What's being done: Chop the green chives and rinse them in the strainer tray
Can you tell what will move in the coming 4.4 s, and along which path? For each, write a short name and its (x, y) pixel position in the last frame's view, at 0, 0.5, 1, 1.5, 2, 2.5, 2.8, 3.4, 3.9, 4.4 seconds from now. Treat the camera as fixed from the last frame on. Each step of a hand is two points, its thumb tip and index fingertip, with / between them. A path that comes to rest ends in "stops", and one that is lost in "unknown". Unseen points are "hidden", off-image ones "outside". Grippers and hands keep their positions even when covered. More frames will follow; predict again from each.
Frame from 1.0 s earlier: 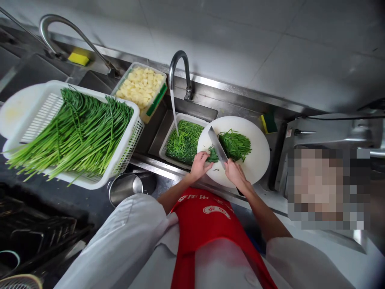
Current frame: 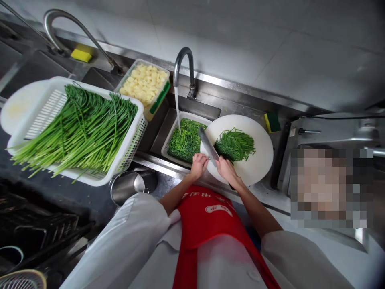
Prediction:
steel cleaver with black handle: (209, 148) (269, 148) (258, 151) (249, 162) (208, 158) (260, 165) (261, 158) (217, 146) (226, 138) (247, 145)
chopped bunch of green chives: (235, 145) (238, 144) (236, 146) (236, 144) (196, 136) (188, 137) stops
left hand: (208, 160)/(209, 159) (236, 163)/(232, 143) (233, 172)/(237, 151) (246, 168)/(245, 151) (203, 145)/(199, 136) (217, 132)/(215, 123) (240, 128)/(238, 119) (223, 140)/(226, 130) (188, 125)/(190, 121) (199, 154)/(201, 154)
right hand: (217, 162)/(219, 163) (267, 164)/(267, 161) (258, 168)/(258, 171) (242, 171)/(244, 177) (207, 166)/(211, 168) (254, 176)/(258, 183) (255, 167)/(258, 174) (213, 153)/(217, 155) (224, 155)/(226, 157) (245, 163)/(249, 159)

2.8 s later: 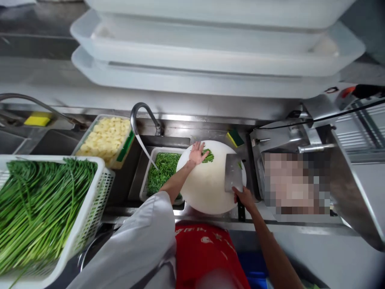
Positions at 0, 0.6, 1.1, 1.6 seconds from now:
steel cleaver with black handle: (234, 175) (191, 176) (196, 167) (219, 166)
left hand: (208, 153)/(205, 144) (196, 168)/(196, 158) (158, 164)/(161, 158) (178, 188)/(180, 187)
right hand: (232, 187)/(237, 192) (189, 185)/(194, 186) (199, 184)/(201, 186) (222, 185)/(226, 178)

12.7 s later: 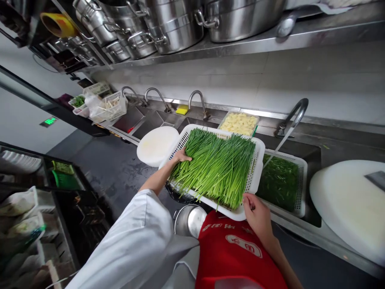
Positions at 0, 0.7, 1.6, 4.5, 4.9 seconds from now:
bunch of long green chives: (194, 153) (188, 140) (204, 133) outside outside
left hand: (195, 161)/(190, 148) (193, 148)/(193, 142) (217, 145)/(212, 131) outside outside
right hand: (245, 199)/(242, 198) (206, 151)/(202, 157) (202, 156)/(201, 142) outside outside

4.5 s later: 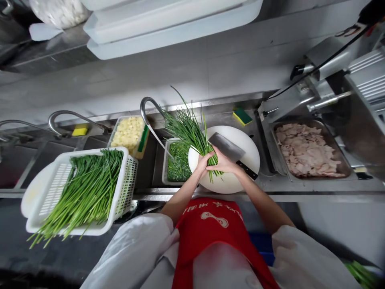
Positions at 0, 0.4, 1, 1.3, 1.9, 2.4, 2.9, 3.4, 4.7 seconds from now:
steel cleaver with black handle: (230, 149) (230, 149) (230, 149) (230, 149) (230, 149) (230, 149) (230, 149) (228, 147) (243, 150)
bunch of long green chives: (196, 136) (205, 149) (208, 153) (211, 154) (208, 154) (207, 155) (205, 156) (207, 158) (208, 167)
left hand: (215, 152)/(213, 146) (218, 155)/(219, 155) (215, 165)/(220, 151) (215, 165)/(220, 152) (216, 164)/(220, 151) (210, 165)/(222, 151) (210, 170)/(222, 155) (215, 171)/(224, 155) (230, 163)/(221, 147)
right hand: (208, 167)/(209, 144) (219, 167)/(216, 151) (240, 164)/(240, 164) (226, 181)/(227, 182) (240, 220)/(239, 220) (184, 186)/(182, 189) (185, 175)/(185, 177) (244, 171)/(242, 161) (258, 171)/(256, 165)

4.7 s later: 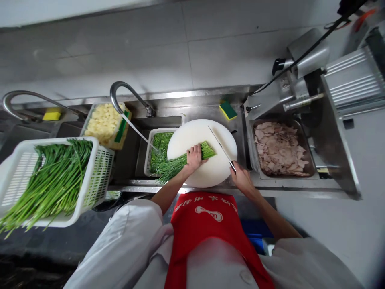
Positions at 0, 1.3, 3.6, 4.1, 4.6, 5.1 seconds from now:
bunch of long green chives: (185, 161) (175, 170) (187, 141) (181, 150) (176, 158) (177, 155)
left hand: (208, 158)/(200, 142) (181, 180)/(181, 180) (203, 158)/(196, 153) unknown
right hand: (230, 168)/(231, 162) (193, 182)/(193, 173) (196, 166)/(197, 157) unknown

